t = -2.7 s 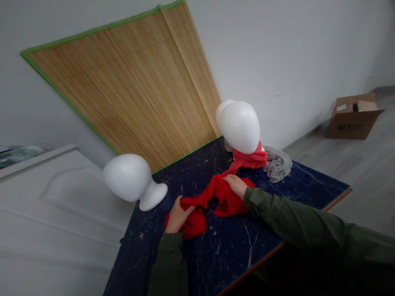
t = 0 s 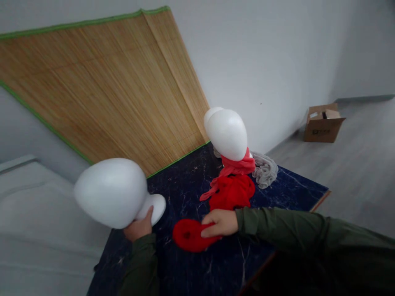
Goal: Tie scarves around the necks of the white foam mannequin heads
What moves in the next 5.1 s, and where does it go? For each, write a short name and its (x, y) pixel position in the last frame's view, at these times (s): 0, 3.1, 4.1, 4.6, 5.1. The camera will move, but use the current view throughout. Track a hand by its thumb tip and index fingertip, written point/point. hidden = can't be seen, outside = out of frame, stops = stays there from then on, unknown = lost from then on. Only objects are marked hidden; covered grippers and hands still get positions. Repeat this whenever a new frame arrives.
red scarf: (222, 201) (207, 202) (205, 289) (206, 271) (207, 277)

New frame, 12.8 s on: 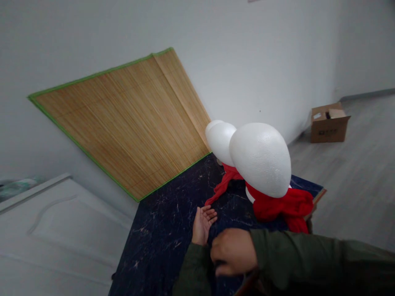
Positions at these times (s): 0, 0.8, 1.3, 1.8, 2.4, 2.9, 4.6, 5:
red scarf: (281, 206) (277, 214) (201, 229) (206, 229) (196, 238) (215, 235) (204, 234) (208, 241)
white foam mannequin head: (260, 161) (241, 168) (175, 191) (175, 196) (172, 198) (174, 199) (131, 200) (147, 189)
left hand: (200, 206)/(209, 207) (261, 207)/(249, 190) (189, 217)/(190, 211) (199, 223)/(192, 216) (157, 236)/(142, 237) (198, 224)/(193, 217) (158, 219)/(138, 227) (176, 214)/(161, 210)
right hand: (223, 276)/(228, 269) (267, 175)/(258, 175) (204, 197)/(201, 194) (209, 201)/(202, 199) (213, 200)/(204, 195) (212, 194)/(207, 194) (206, 243)/(206, 234) (235, 167)/(232, 162)

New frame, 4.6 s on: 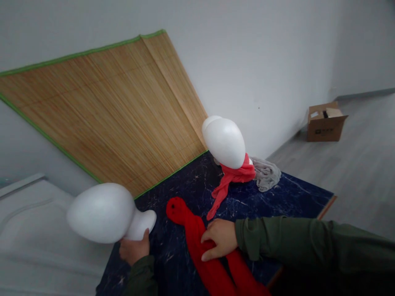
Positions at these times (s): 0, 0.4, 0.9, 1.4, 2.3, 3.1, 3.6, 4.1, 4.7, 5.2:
red scarf: (201, 245) (205, 253) (205, 256) (201, 261) (181, 252) stops
white foam mannequin head: (225, 144) (225, 144) (226, 143) (219, 146) (188, 162) (176, 202) (176, 209) (77, 260) (73, 272) (75, 267)
coral pink scarf: (235, 174) (235, 174) (234, 174) (233, 176) (202, 207) (225, 259) (233, 259) (218, 236) (215, 244) (195, 220)
left hand: (148, 227)/(124, 237) (168, 223)/(151, 218) (192, 222)/(190, 213) (187, 224)/(182, 212) (221, 219)/(194, 206) unknown
right hand: (203, 260)/(203, 247) (237, 170)/(233, 165) (244, 159)/(245, 158) (242, 162)/(243, 160) (217, 190)/(219, 193) (209, 212)/(209, 219) (212, 219)/(208, 223) (220, 233)/(220, 236) (223, 253)/(225, 247) (226, 175)/(225, 174)

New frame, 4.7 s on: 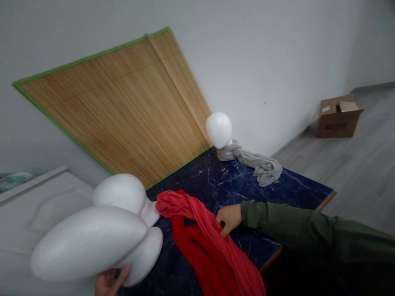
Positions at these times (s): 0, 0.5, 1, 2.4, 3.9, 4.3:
white foam mannequin head: (219, 130) (219, 130) (220, 130) (219, 132) (204, 139) (189, 148)
coral pink scarf: (216, 232) (198, 210) stops
light gray scarf: (255, 162) (255, 162) (233, 162) (234, 178) (230, 178) (199, 187)
left hand: (131, 263)/(122, 258) (181, 252)/(180, 246) (226, 208)/(225, 197) (230, 211)/(229, 202) (229, 210)/(229, 201) (210, 201)/(195, 196)
right hand: (223, 239)/(225, 234) (228, 169)/(228, 169) (227, 175)/(226, 175) (228, 153)/(236, 151) (221, 157)/(223, 155) (208, 179)/(209, 176)

